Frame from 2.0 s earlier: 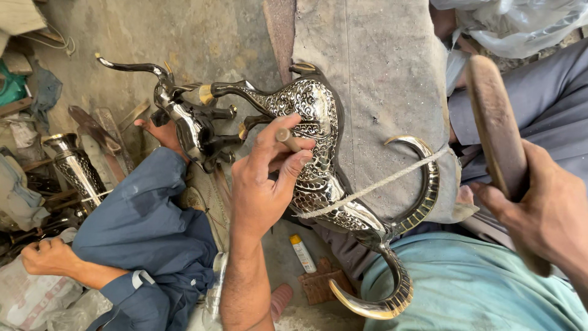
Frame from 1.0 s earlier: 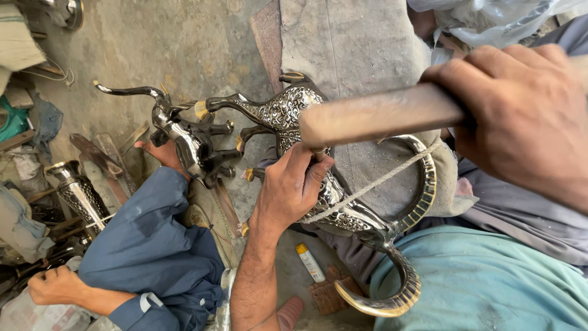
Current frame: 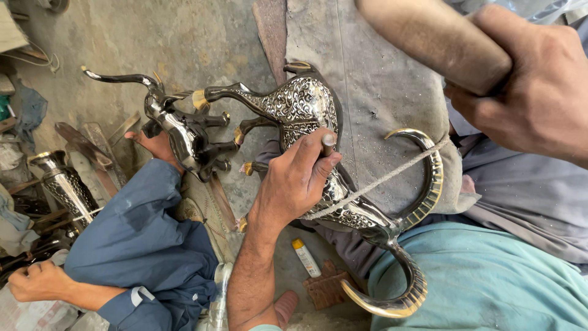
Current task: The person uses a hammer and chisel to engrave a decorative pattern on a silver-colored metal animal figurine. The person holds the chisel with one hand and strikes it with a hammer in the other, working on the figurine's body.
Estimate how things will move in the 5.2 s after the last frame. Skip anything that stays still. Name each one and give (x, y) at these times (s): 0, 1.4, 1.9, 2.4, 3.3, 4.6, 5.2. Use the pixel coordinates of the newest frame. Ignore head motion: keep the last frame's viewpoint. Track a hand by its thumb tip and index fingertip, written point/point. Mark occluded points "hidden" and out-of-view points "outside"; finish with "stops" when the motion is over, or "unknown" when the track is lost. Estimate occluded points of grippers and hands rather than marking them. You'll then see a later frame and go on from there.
metal engraving chisel: (328, 145) (323, 143) (309, 138) (319, 137) (320, 129) (294, 181) hidden
flat wooden mallet stick: (450, 44) (447, 54) (430, 60) (414, 78) (418, 75) (342, 109) (310, 154)
left hand: (337, 156)/(329, 133) (330, 157)/(327, 127) (326, 148)/(314, 124) (332, 146)/(320, 126) (332, 144)/(325, 116) (310, 174)/(294, 171) (310, 172)/(304, 168)
right hand: (446, 83)/(458, 48) (451, 100)/(429, 67) (439, 101)/(445, 74) (459, 81)/(452, 44) (465, 87)/(424, 59) (405, 100)/(352, 68) (372, 130)/(330, 100)

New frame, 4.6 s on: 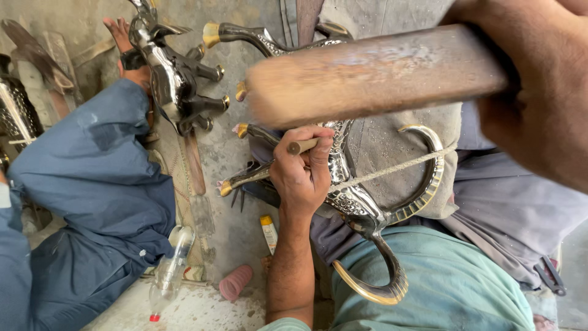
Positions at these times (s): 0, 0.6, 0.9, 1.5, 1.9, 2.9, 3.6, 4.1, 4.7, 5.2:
flat wooden mallet stick: (404, 72) (362, 109) (366, 112) (369, 106) (389, 103) (399, 125) (403, 137) (422, 115) (412, 118) (411, 118)
left hand: (327, 141)/(310, 133) (319, 142)/(314, 136) (316, 146)/(317, 138) (321, 140)/(321, 138) (319, 144)/(310, 130) (317, 146)/(317, 136) (317, 151)/(308, 133) (314, 151)/(307, 135) (323, 152)/(312, 133) (321, 153)/(314, 135)
right hand: (474, 81)/(444, 23) (441, 100)/(416, 49) (441, 88)/(420, 49) (436, 87)/(418, 49) (458, 99)/(449, 65) (461, 123)/(446, 64) (469, 104)/(455, 58) (477, 113)/(468, 62) (474, 109)/(457, 58) (471, 91)/(458, 47)

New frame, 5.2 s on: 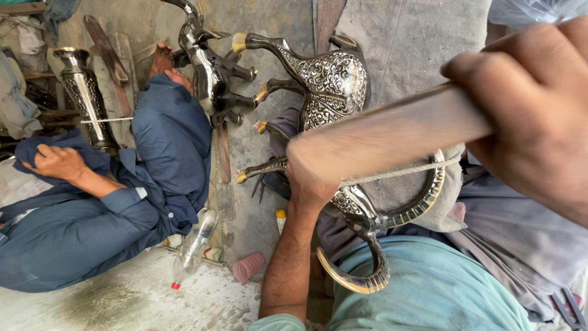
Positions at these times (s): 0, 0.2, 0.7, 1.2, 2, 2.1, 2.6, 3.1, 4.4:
flat wooden mallet stick: (409, 127) (410, 134) (388, 132) outside (362, 109) (340, 100) (376, 105) (331, 111) (354, 98)
left hand: (333, 154)/(328, 137) (341, 154)/(340, 141) (325, 148)/(312, 144) (306, 155)/(280, 147) (341, 136)/(327, 131) (342, 135)/(327, 132) (344, 133)/(328, 121) (344, 135)/(334, 127) (347, 123)/(339, 116)
right hand: (467, 106)/(451, 67) (467, 126)/(445, 80) (455, 119)/(443, 80) (563, 197)/outside (447, 71)/(366, 52) (444, 71)/(358, 48) (473, 86)/(377, 50) (430, 107)/(348, 79) (445, 119)/(450, 71)

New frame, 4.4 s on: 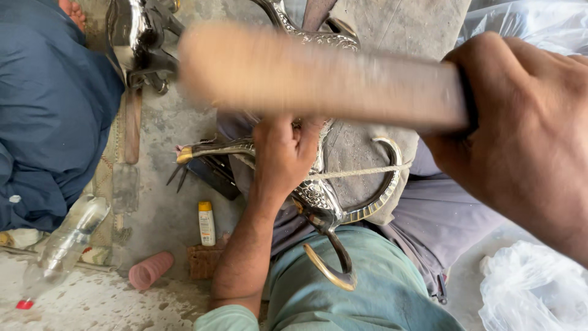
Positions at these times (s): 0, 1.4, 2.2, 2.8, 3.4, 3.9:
metal engraving chisel: hidden hidden hidden hidden (341, 93) (365, 103)
flat wooden mallet stick: (354, 83) (319, 64) (368, 88) (273, 86) (489, 95) (460, 114)
left hand: (319, 112)/(310, 103) (329, 115)/(321, 98) (324, 113)/(318, 105) (319, 126)/(306, 121) (354, 109)/(346, 75) (369, 115)/(375, 87)
right hand: (436, 120)/(460, 76) (430, 101)/(443, 28) (449, 102)/(447, 61) (423, 105)/(439, 43) (467, 144)/(513, 101) (476, 128)/(476, 97)

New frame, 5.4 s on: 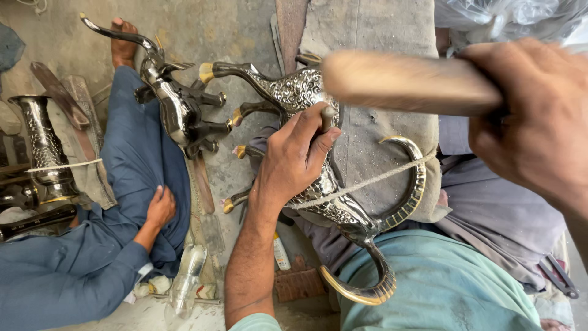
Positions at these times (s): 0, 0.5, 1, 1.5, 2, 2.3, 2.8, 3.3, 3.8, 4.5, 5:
metal engraving chisel: (326, 120) (328, 121) (324, 122) (285, 135) (281, 129) (278, 125) (359, 128) (359, 131) (358, 127) (356, 131) (359, 124)
flat wooden mallet stick: (436, 85) (455, 62) (439, 63) (414, 94) (347, 117) (454, 121) (465, 115) (467, 118) (515, 101) (466, 132) (482, 108)
left hand: (338, 132)/(328, 105) (339, 133)/(329, 108) (336, 137)/(327, 107) (304, 134)/(289, 124) (308, 146)/(295, 141) (298, 127)/(282, 111) (367, 138)/(365, 114) (364, 141)/(364, 117) (361, 140)/(363, 113) (359, 144)/(365, 108) (360, 140)/(365, 106)
right hand: (468, 112)/(462, 58) (480, 118)/(471, 70) (474, 101)/(464, 60) (463, 101)/(442, 66) (425, 106)/(394, 69) (501, 127)/(492, 79) (458, 145)/(492, 127) (466, 139)/(499, 113) (481, 150)/(504, 114) (473, 145)/(510, 110) (480, 164)/(506, 129)

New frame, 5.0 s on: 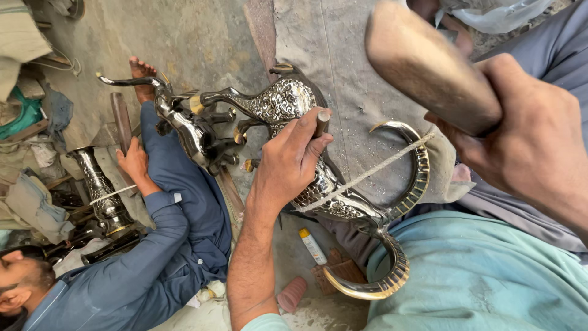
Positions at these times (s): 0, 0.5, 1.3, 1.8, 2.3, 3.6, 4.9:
metal engraving chisel: (322, 124) (302, 134) (307, 125) (342, 122) (347, 117) (351, 119) (327, 124)
flat wooden mallet stick: (441, 74) (438, 67) (476, 117) (448, 113) (459, 93) (462, 101) (462, 77)
left hand: (328, 139)/(321, 107) (320, 139)/(306, 127) (322, 138)/(309, 117) (345, 140)/(341, 112) (349, 136)/(341, 112) (349, 140)/(347, 111) (334, 139)/(325, 114)
right hand: (456, 131)/(470, 89) (417, 129)/(455, 71) (479, 171)/(493, 111) (478, 154)/(475, 94) (468, 142)/(478, 78) (468, 161)/(479, 102) (469, 132)/(485, 72)

